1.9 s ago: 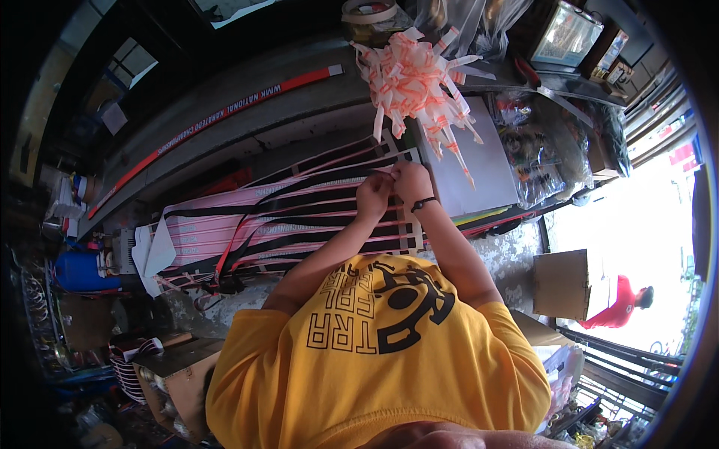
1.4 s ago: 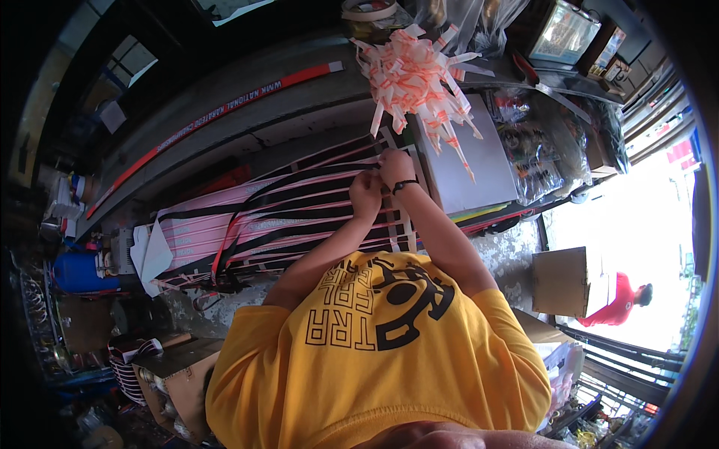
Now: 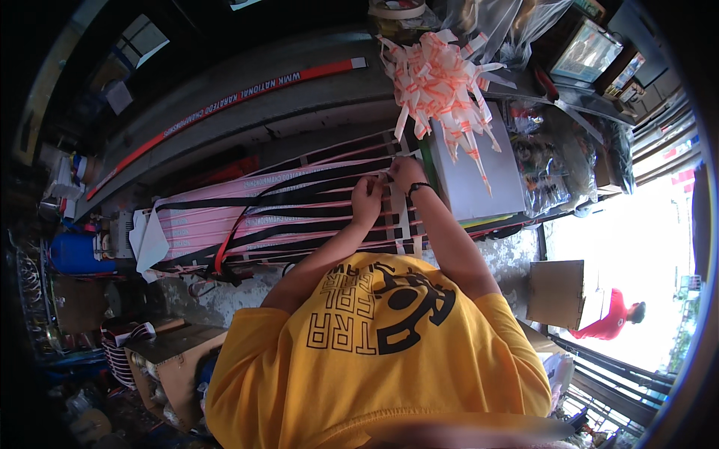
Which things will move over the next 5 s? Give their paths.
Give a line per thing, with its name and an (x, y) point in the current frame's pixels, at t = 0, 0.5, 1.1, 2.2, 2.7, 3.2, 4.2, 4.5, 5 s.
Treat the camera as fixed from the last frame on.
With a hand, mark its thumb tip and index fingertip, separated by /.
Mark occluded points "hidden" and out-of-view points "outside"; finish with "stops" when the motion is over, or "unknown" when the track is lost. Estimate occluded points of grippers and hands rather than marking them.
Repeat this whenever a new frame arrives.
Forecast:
strip of masking tape with orange marks: (399, 208) (398, 208) (389, 212) (394, 195) (394, 201) (400, 215) (412, 239) (414, 251) (423, 255)
left hand: (380, 180)/(379, 182) (376, 190)/(375, 190) (378, 221)/(376, 223) (380, 211)/(379, 187) stops
right hand: (391, 172)/(394, 169) (390, 175)/(394, 167) (389, 171)/(395, 167) (389, 193)/(392, 191) (401, 212)/(402, 207) (414, 229)/(412, 228) (438, 262)/(435, 264) (444, 274)/(441, 276) (461, 275)/(457, 276)

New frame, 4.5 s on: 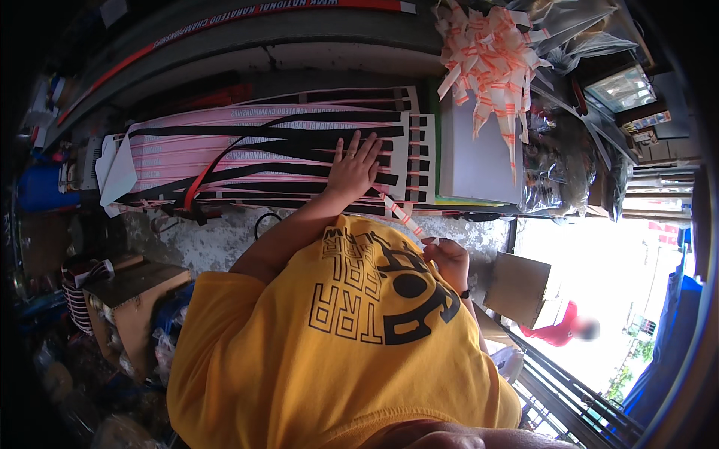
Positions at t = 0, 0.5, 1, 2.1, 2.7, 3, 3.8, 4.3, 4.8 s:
bunch of red and black printed lanyards: (270, 144) (270, 144) (270, 144) (270, 144) (258, 139) (257, 133) (260, 161) (218, 153) (202, 140)
pink printed transfer paper sheet: (250, 158) (250, 158) (250, 158) (250, 158) (250, 158) (250, 158) (259, 144) (261, 162) (262, 171)
strip of masking tape with orange marks: (403, 217) (411, 222) (416, 200) (413, 200) (397, 221) (398, 223) (414, 189) (402, 188) hidden
left hand: (377, 165)/(380, 142) (376, 165)/(379, 141) (357, 182)/(361, 138) (244, 198)/(254, 132) (245, 191)/(262, 127) (247, 180)/(260, 120) (242, 172)/(242, 162) (192, 172)/(192, 162) (164, 184)/(163, 159)
right hand: (429, 247)/(426, 249) (446, 252)/(442, 251) (446, 215)/(452, 200) (435, 216)/(441, 205) (418, 233)/(425, 223) (409, 241)/(418, 229) (408, 191)/(433, 187) (387, 182)/(426, 180) (309, 193)/(356, 172)

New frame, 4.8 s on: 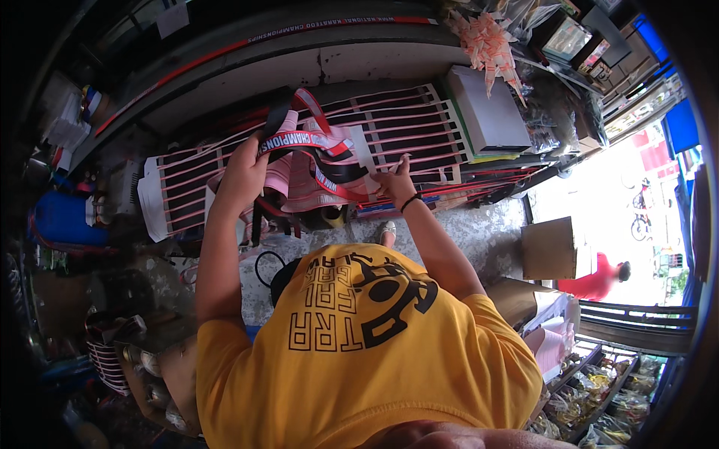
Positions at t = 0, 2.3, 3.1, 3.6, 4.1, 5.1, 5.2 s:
bunch of red and black printed lanyards: (275, 137) (296, 125) (352, 171) (338, 191) (355, 196) (312, 209) (313, 202)
pink printed transfer paper sheet: (315, 180) (636, 375) (549, 331) (548, 328) (546, 329) (553, 325) (553, 330)
left hand: (267, 151)/(265, 131) (224, 121)/(230, 80) (260, 174)/(256, 116) (275, 172)/(250, 142) (282, 191)/(253, 157) (240, 200)/(222, 170) (245, 203)/(232, 169)

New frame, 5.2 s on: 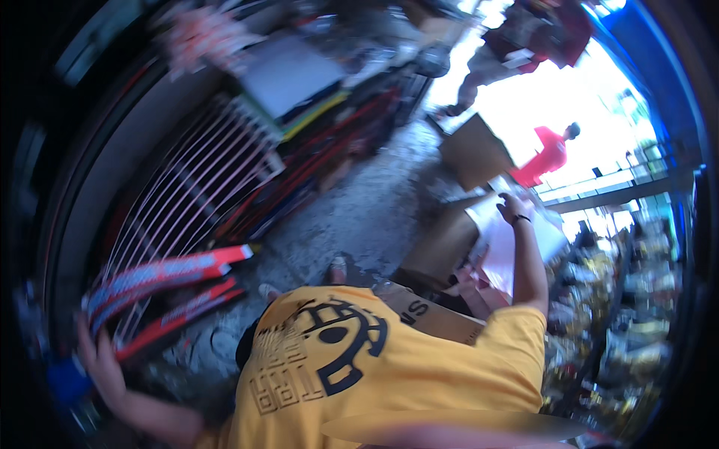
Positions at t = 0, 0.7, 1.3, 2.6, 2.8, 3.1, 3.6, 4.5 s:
bunch of red and black printed lanyards: (140, 290) (206, 290) (182, 260) (99, 145) stops
left hand: (97, 326)/(85, 307) (151, 333)/(128, 312) (137, 357)/(130, 344) (38, 257)/(27, 248) (36, 261)/(27, 254) (60, 272)/(56, 261) (149, 282)/(150, 271) (181, 196)/(165, 179)
right hand: (499, 207)/(501, 195) (151, 334)/(127, 307) (79, 274)/(60, 267) (133, 66)/(123, 55) (108, 101)/(98, 96) (40, 217)/(31, 217) (79, 226)/(69, 216) (217, 167)/(217, 143)

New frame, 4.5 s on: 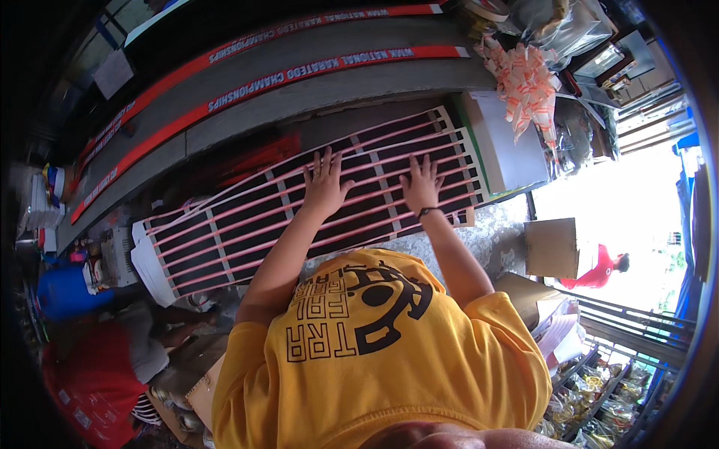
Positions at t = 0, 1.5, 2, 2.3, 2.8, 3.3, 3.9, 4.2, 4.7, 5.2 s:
strip of masking tape with orange marks: (465, 168) (465, 168) (465, 168) (465, 168) (465, 168) (465, 168) (465, 168) (438, 141) (434, 139) (432, 140)
left hand: (352, 186)/(339, 156) (415, 142)/(411, 140) (415, 142)/(411, 143) (415, 141)/(412, 145) (415, 142)/(411, 143) (420, 146)/(418, 146) (416, 143)/(413, 143) (420, 127)/(420, 126) (410, 150)/(418, 131) (410, 159)/(408, 141)
right hand: (401, 178)/(412, 155) (417, 146)/(429, 143) (412, 151)/(421, 150) (419, 149)/(427, 144) (421, 148)/(425, 146) (419, 151)/(425, 149) (418, 153)/(422, 151) (424, 153)/(424, 150) (422, 152)/(419, 146) (419, 147)/(415, 144)

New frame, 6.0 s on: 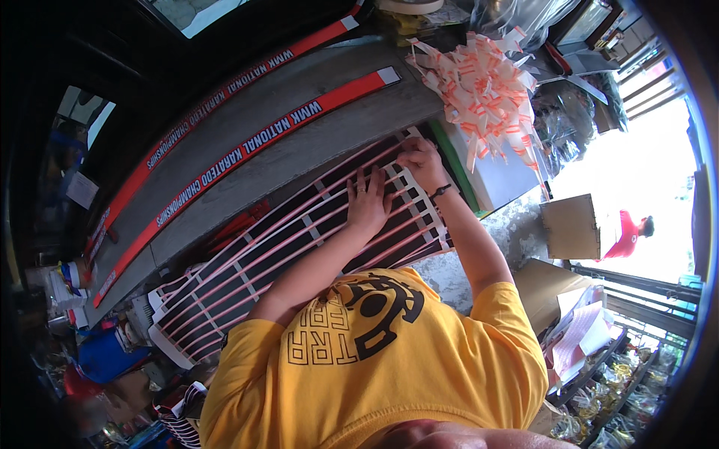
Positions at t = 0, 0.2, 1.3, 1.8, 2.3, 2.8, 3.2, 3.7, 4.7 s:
strip of masking tape with orange marks: (407, 195) (405, 195) (400, 185) (405, 192) (409, 193) (413, 197) (423, 202) (414, 199) (439, 222)
left hand: (389, 196)/(380, 171) (390, 196)/(381, 170) (390, 197)/(382, 170) (388, 196)/(382, 170) (383, 194)/(382, 171) (383, 193)/(382, 170) (383, 192)/(380, 168) (392, 221)/(393, 195) (389, 219)/(393, 193)
right hand: (399, 165)/(396, 159) (401, 163)/(397, 159) (401, 178)/(399, 178) (414, 190)/(414, 188) (420, 196)/(421, 192) (429, 203)/(430, 199) (439, 209)/(440, 203) (428, 204)/(429, 202) (462, 228)/(464, 228)

